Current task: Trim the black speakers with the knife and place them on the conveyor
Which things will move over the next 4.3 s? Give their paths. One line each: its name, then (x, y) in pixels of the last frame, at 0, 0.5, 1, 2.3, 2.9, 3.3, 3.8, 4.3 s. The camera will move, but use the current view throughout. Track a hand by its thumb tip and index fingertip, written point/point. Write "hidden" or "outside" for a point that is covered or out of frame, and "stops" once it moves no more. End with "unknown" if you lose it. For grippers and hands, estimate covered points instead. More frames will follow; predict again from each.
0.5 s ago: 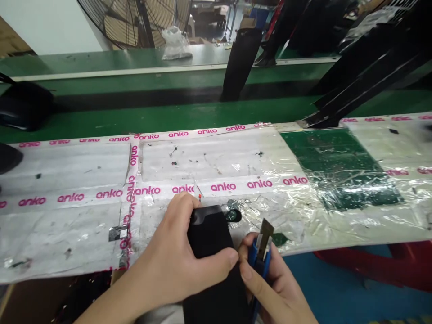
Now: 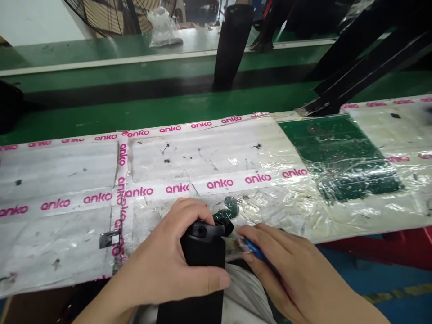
blue utility knife: (250, 247) (233, 254) (234, 253) (235, 253) (234, 237) (249, 242) (273, 250) (272, 260)
black speaker with strap: (199, 274) (200, 267) (202, 266) (202, 264) (206, 271) (202, 277) (222, 261) (227, 267)
left hand: (220, 272)/(212, 229) (219, 276)/(206, 236) (219, 273)/(205, 239) (214, 269)/(205, 234) (220, 253)/(209, 239) (215, 247)/(195, 236) (210, 238)/(196, 190) (236, 260)/(209, 221)
right hand: (250, 248)/(233, 234) (250, 247)/(225, 233) (253, 250)/(228, 231) (258, 258)/(229, 234) (252, 247)/(239, 249) unknown

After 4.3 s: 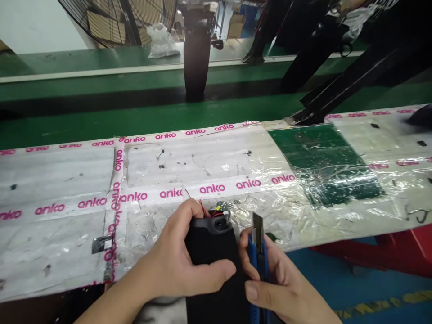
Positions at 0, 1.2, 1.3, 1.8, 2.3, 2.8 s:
blue utility knife: (258, 263) (219, 255) (219, 252) (220, 243) (225, 250) (234, 246)
black speaker with strap: (215, 270) (190, 272) (189, 272) (188, 274) (188, 273) (188, 268)
left hand: (224, 262)/(199, 225) (203, 277)/(187, 232) (203, 278)/(187, 231) (198, 279)/(187, 233) (203, 280)/(188, 233) (205, 257)/(182, 226)
right hand: (252, 276)/(238, 245) (245, 266)/(217, 238) (244, 262)/(218, 240) (230, 247)/(223, 254) (243, 255)/(221, 239) (228, 251)/(215, 243)

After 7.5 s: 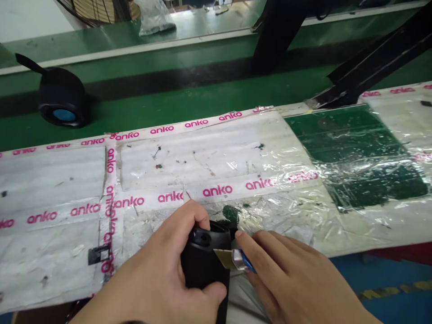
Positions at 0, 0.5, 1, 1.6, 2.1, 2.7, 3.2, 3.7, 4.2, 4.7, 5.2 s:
blue utility knife: (243, 261) (242, 266) (240, 265) (252, 253) (250, 261) (247, 257) (243, 252) (281, 276) (305, 282) (275, 283) (243, 263)
black speaker with strap: (206, 268) (207, 268) (210, 264) (224, 274) (228, 269) (228, 268) (231, 279) (222, 280) (251, 297) (210, 295) (215, 277)
left hand: (204, 283)/(204, 237) (207, 282)/(210, 244) (214, 283)/(221, 246) (231, 267)/(233, 253) (235, 270)/(233, 253) (231, 269)/(235, 253) (238, 265)/(238, 258) (225, 252)/(221, 224) (245, 301)/(223, 238) (219, 294)/(200, 240) (220, 297)/(205, 232)
right hand: (257, 256)/(232, 238) (261, 261)/(233, 241) (275, 276)/(239, 250) (274, 258)/(266, 269) (270, 264)/(252, 264) (277, 278)/(254, 271) (281, 281)/(257, 273) (228, 310)/(238, 249) (287, 283)/(278, 253) (258, 278)/(245, 254) (266, 268)/(237, 242)

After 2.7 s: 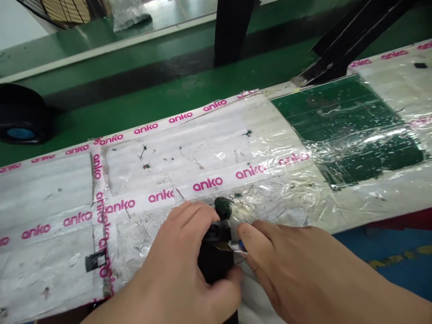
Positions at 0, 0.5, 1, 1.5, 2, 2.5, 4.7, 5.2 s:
blue utility knife: (240, 247) (235, 243) (269, 263) (295, 265) (264, 270) (234, 254) hidden (237, 254)
black speaker with strap: (216, 261) (220, 272) (209, 278) (240, 290) (198, 295) (206, 272) (201, 262) (200, 264)
left hand: (221, 262)/(222, 245) (227, 257)/(225, 250) (213, 245)/(207, 219) (235, 291)/(212, 231) (210, 288)/(188, 237) (213, 289)/(195, 228) (217, 310)/(198, 230) (219, 312)/(203, 228)
right hand: (270, 264)/(245, 260) (273, 267)/(248, 262) (218, 302)/(227, 240) (275, 269)/(270, 240) (246, 268)/(235, 245) (257, 256)/(227, 234) unknown

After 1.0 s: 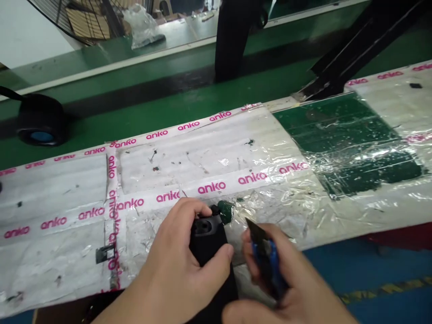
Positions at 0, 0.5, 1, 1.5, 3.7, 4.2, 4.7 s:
blue utility knife: (267, 259) (292, 264) (262, 266) (235, 252) hidden (238, 253) (245, 246)
black speaker with strap: (213, 265) (241, 280) (204, 280) (210, 265) (205, 257) (203, 257) (207, 262)
left hand: (217, 241)/(211, 216) (235, 284)/(215, 229) (212, 279)/(193, 232) (215, 283)/(200, 225) (218, 298)/(203, 227) (221, 300)/(208, 225) (216, 288)/(208, 232)
right hand: (220, 292)/(229, 238) (273, 265)/(270, 241) (246, 262)/(237, 243) (257, 255)/(230, 233) unknown

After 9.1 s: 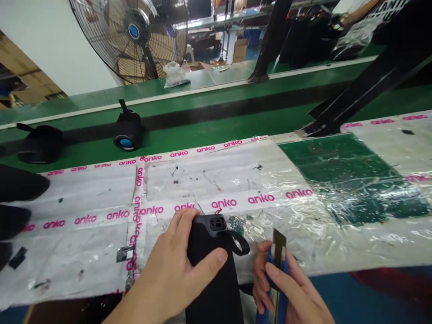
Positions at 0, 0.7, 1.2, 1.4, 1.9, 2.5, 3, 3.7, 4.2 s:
blue utility knife: (277, 270) (277, 279) (274, 283) (267, 274) (247, 274) (247, 279) (248, 278) (252, 268) (270, 291)
black speaker with strap: (213, 270) (196, 266) (199, 269) (210, 273) (207, 266) (208, 269) (209, 271) (215, 279) (228, 278)
left hand: (217, 244)/(201, 213) (185, 214)/(194, 208) (217, 278)/(201, 222) (231, 292)/(220, 231) (230, 291)/(223, 226) (228, 291)/(223, 228) (228, 290)/(225, 229) (236, 279)/(218, 232) (235, 294)/(222, 219)
right hand: (268, 255)/(257, 248) (267, 254)/(257, 252) (268, 267)/(252, 262) (272, 278)/(255, 257) (263, 274)/(240, 253) (264, 289)/(240, 259) (270, 288)/(245, 258) (285, 284)/(268, 283) (278, 290)/(257, 273)

